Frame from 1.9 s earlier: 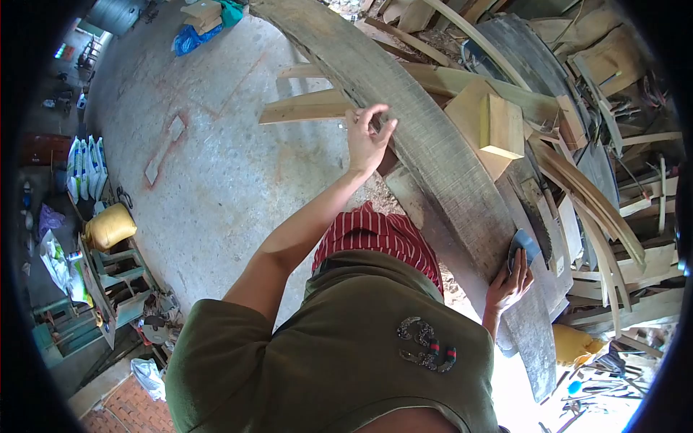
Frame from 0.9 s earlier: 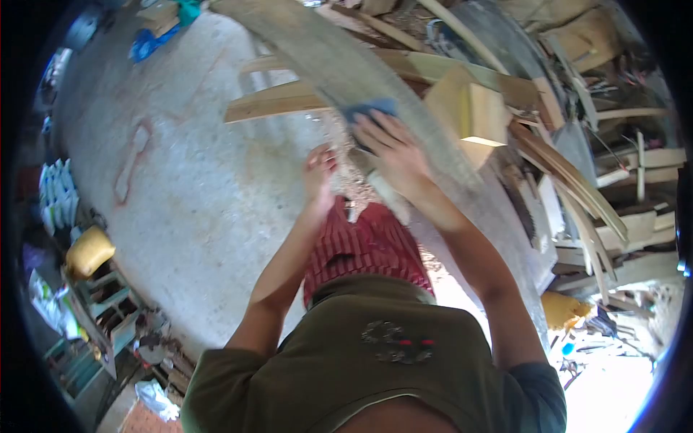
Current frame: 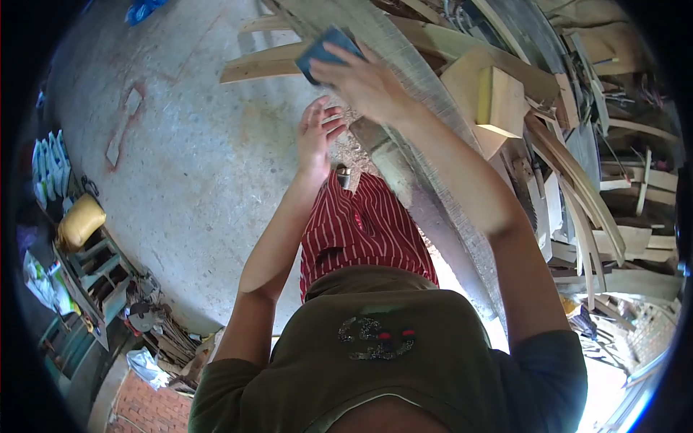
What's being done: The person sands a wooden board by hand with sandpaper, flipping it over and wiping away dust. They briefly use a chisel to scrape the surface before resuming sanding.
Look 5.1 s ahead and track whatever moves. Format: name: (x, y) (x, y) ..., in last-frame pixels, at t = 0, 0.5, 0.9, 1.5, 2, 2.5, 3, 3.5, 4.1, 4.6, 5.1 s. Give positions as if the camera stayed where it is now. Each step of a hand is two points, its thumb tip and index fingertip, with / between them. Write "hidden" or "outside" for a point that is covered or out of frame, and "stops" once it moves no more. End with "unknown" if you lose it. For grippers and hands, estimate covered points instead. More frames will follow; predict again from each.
dark sandpaper sheet: (328, 55) (389, 94) (503, 219) (522, 259) (519, 252) (477, 175) (464, 200) (450, 189) (505, 274) (528, 304) (524, 244)
left hand: (324, 106)/(330, 100) (326, 108)/(334, 102) (382, 146)/(377, 124) (493, 228)/(510, 213) (487, 223)/(500, 200) (461, 203)/(427, 168) (456, 233)/(438, 203) (445, 263)/(431, 242) (488, 293)/(494, 279) (491, 290)/(498, 275) (492, 293)/(498, 273)
right hand: (339, 85)/(315, 69) (379, 133)/(367, 96) (484, 234)/(498, 214) (507, 272)/(522, 256) (506, 266)/(517, 248) (471, 195)/(467, 174) (463, 228)/(454, 207) (451, 212)/(440, 197) (491, 287)/(501, 276) (514, 312)/(523, 304) (508, 261)/(517, 248)

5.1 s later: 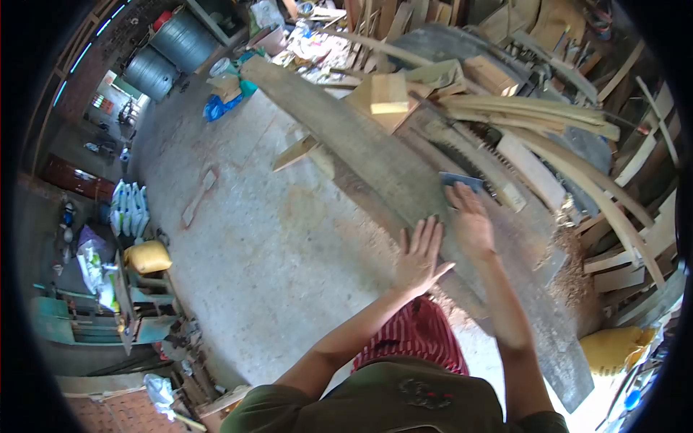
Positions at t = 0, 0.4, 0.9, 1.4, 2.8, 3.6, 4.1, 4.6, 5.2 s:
long wooden board: (384, 165) (384, 165) (384, 165) (384, 165) (414, 196) (398, 191) (396, 200) (372, 211) (392, 204)
dark sandpaper sheet: (460, 186) (485, 216) (573, 333) (589, 371) (547, 375) (544, 352) (555, 364) (558, 373) (587, 347)
right hand: (456, 216)/(451, 191) (473, 241)/(475, 212) (557, 344)/(572, 327) (580, 376)/(592, 366) (537, 392)/(553, 385) (551, 349)/(544, 337) (555, 370)/(549, 366) (578, 349)/(572, 339) (588, 343)/(583, 335)

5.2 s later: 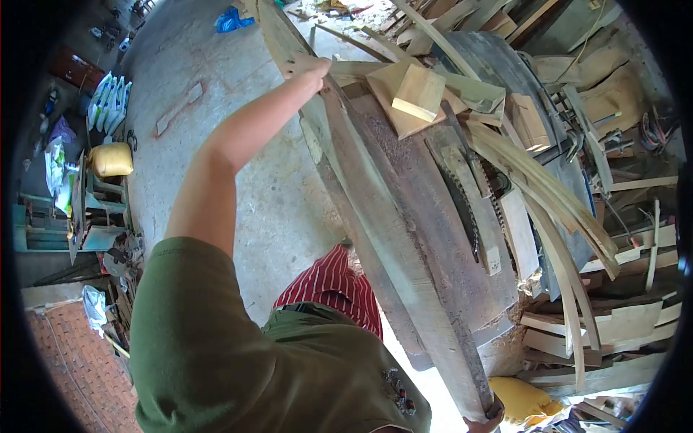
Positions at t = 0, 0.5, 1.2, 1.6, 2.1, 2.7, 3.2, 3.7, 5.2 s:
long wooden board: (370, 206) (383, 198) (388, 218) (388, 207) (388, 207) (388, 207) (388, 207) (369, 215) (360, 210)
dark sandpaper sheet: (495, 409) (504, 390) (499, 394) (467, 313) (449, 306) (444, 316) stops
wooden-handled chisel blade: (463, 146) (463, 146) (463, 146) (463, 146) (463, 146) (463, 146) (479, 163) (424, 240) (408, 238)
left hand: (333, 60)/(298, 57) (350, 68)/(318, 54) (366, 114)/(351, 91) (384, 200)/(380, 163) (388, 206)/(383, 175) (385, 209)/(382, 177) (382, 121)/(386, 105) (372, 117)/(371, 110) (362, 142)/(361, 118)
right hand: (497, 409)/(495, 398) (510, 381)/(507, 386) (507, 392)/(500, 395) (455, 332)/(454, 315) (433, 330)/(440, 309) (477, 157)/(483, 147) (486, 171)/(494, 152) (446, 250)/(447, 244) (438, 251)/(436, 240)

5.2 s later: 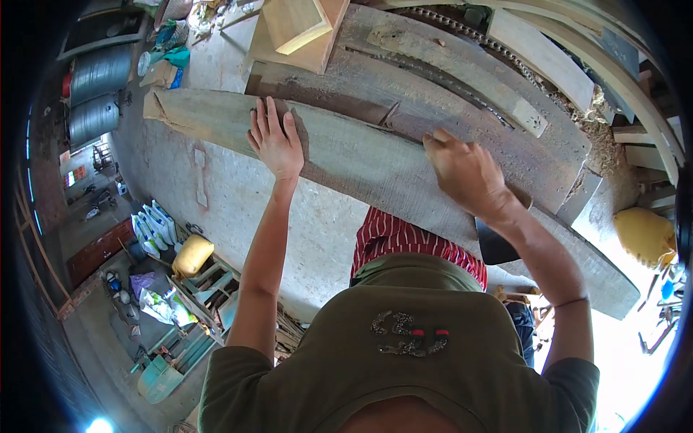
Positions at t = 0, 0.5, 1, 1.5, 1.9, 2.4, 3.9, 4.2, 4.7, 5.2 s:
dark sandpaper sheet: (497, 242) (497, 242) (497, 242) (497, 242) (497, 242) (497, 242) (497, 242) (497, 242) (500, 231) (499, 226)
wooden-handled chisel blade: (424, 145) (421, 136) (404, 137) (380, 136) (411, 144) (408, 149) (433, 19) hidden hidden hidden
left hand: (290, 115)/(270, 98) (290, 116)/(272, 98) (289, 115)/(271, 97) (290, 112)/(273, 95) (290, 113)/(273, 97) (291, 114)/(274, 98) (291, 116)/(276, 98) (291, 117)/(276, 99) (322, 125)/(313, 103) (382, 88)/(379, 69)
right hand: (445, 158)/(435, 146) (429, 147)/(423, 132) (399, 131)/(392, 119) (374, 123)/(364, 108) (406, 132)/(393, 116) (408, 144)/(392, 123) (424, 44)/(419, 27) (505, 169)/(502, 134) (483, 267)/(502, 229) (496, 259)/(494, 232)

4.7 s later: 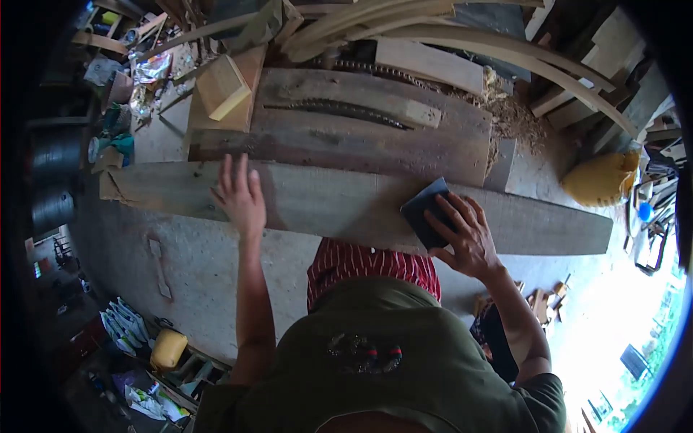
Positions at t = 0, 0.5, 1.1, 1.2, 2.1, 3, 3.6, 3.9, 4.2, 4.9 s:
long wooden board: (336, 204) (336, 204) (336, 204) (336, 204) (336, 204) (375, 210) (374, 201) (377, 195) (397, 191) (397, 191)
dark sandpaper sheet: (430, 213) (431, 214) (430, 212) (430, 213) (430, 213) (433, 206) (456, 201) (529, 195) (540, 199) (590, 209)
wooden-handled chisel blade: hidden hidden (301, 68) (295, 61) (312, 132) (315, 127) (315, 127) (315, 127) (315, 127) hidden
left hand: (253, 173)/(244, 156) (293, 126)/(288, 112) (306, 56)/(286, 62) (302, 47)/(276, 60) (246, 117)/(249, 119) (365, 182)/(367, 167) (372, 182)/(371, 167) (370, 183)/(367, 167) (375, 188)/(376, 174) (623, 357)/(615, 371)
right hand: (428, 253)/(431, 211) (442, 245)/(426, 219) (443, 241)/(433, 211) (442, 242)/(431, 211) (443, 240)/(430, 212) (440, 241)/(434, 209) (452, 229)/(447, 205) (512, 210)/(516, 188) (528, 216)/(529, 197) (582, 219)/(584, 206)

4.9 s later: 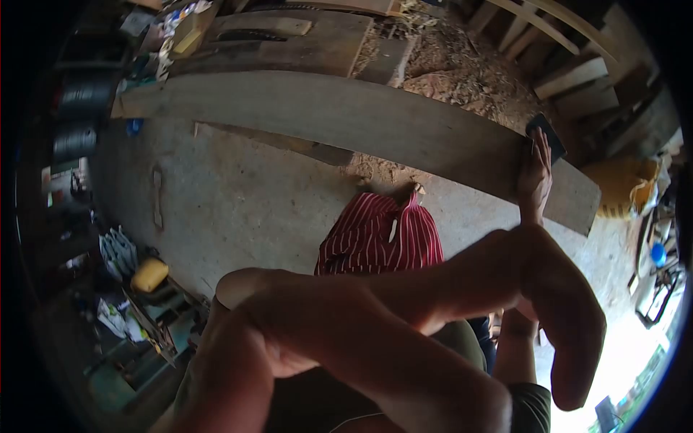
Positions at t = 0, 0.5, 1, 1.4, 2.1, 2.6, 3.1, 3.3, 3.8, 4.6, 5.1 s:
dark sandpaper sheet: (545, 139) (435, 104) (515, 129) (504, 121) (596, 176) (603, 186) (578, 164) (446, 143) (589, 179) (571, 164) (524, 187)
left hand: (178, 267)/outside (89, 260)/(209, 404) (119, 259)/(191, 366) (166, 339)/outside (441, 186)/(435, 165) (435, 180)/(435, 177) (413, 182)/(419, 180) (408, 183)/(413, 179) (397, 177)/(406, 175) (426, 165)/(425, 163) (425, 166)/(417, 159)
right hand: (529, 148)/(531, 130) (431, 133)/(419, 111) (500, 139)/(503, 120) (491, 144)/(490, 119) (583, 179)/(582, 166) (591, 188)/(591, 176) (567, 182)/(571, 162) (440, 172)/(427, 142) (572, 192)/(585, 174) (559, 184)/(566, 160) (512, 207)/(517, 183)

